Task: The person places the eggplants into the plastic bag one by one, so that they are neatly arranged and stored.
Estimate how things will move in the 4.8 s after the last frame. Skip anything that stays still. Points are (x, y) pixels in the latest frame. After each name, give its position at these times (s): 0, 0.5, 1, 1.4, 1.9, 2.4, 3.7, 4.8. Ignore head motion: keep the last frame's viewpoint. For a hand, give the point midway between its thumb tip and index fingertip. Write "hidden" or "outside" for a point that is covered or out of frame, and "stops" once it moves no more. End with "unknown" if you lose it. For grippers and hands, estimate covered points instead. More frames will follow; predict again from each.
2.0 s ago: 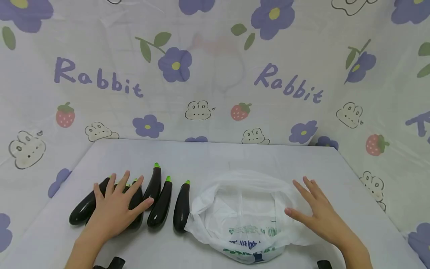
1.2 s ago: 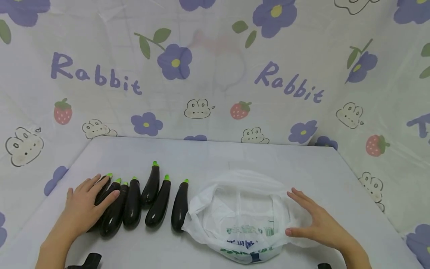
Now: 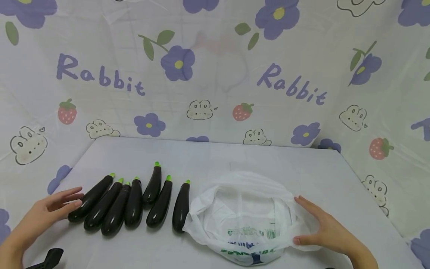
dark purple eggplant: (91, 199) (91, 199) (95, 197) (90, 194) (93, 188) (105, 179) (128, 173) (144, 179)
left hand: (98, 190) (102, 195) (103, 193) (100, 189) (101, 183) (110, 177) (129, 172) (143, 177)

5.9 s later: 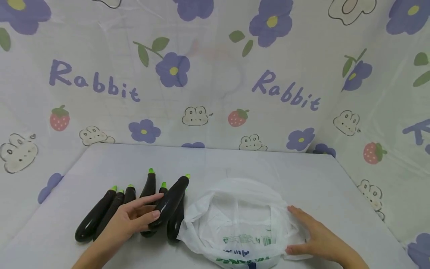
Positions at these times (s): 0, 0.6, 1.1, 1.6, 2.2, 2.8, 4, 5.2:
dark purple eggplant: (169, 203) (217, 220) (241, 224) (259, 222) (266, 224) stops
left hand: (170, 197) (217, 208) (244, 212) (262, 215) (268, 216) stops

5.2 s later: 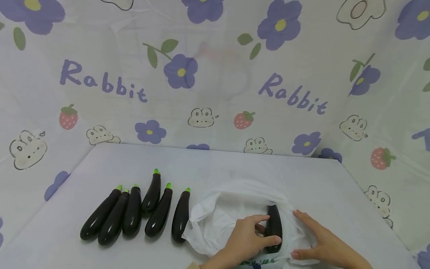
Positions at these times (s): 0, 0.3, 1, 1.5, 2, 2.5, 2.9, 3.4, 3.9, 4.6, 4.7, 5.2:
left hand: (274, 219) (274, 220) (241, 232) (165, 209) (116, 193) (115, 196) (116, 198) (119, 200) (119, 201) (117, 199) stops

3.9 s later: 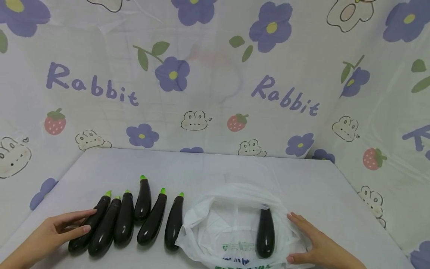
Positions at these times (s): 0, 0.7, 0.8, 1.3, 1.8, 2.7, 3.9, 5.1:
dark purple eggplant: (90, 223) (89, 222) (89, 221) (86, 220) (83, 219) (80, 214) (82, 213) (93, 215)
left hand: (109, 208) (107, 206) (107, 206) (105, 205) (103, 203) (97, 199) (99, 199) (109, 200)

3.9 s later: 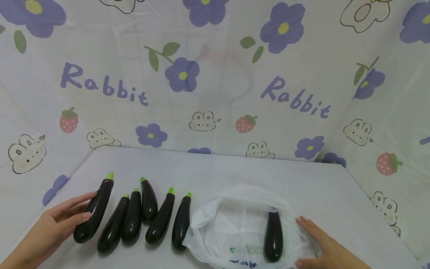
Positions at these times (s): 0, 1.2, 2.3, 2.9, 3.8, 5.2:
dark purple eggplant: (95, 210) (106, 213) (107, 214) (109, 215) (133, 214) (230, 230)
left hand: (108, 197) (118, 198) (118, 199) (121, 200) (144, 198) (236, 213)

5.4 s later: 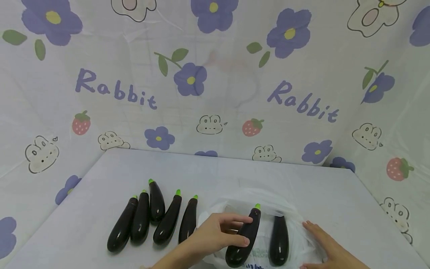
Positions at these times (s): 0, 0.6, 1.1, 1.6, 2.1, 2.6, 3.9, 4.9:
dark purple eggplant: (245, 237) (255, 240) (261, 242) stops
left hand: (250, 220) (261, 225) (266, 226) (269, 225) (270, 230) (271, 230) (271, 229) (267, 226)

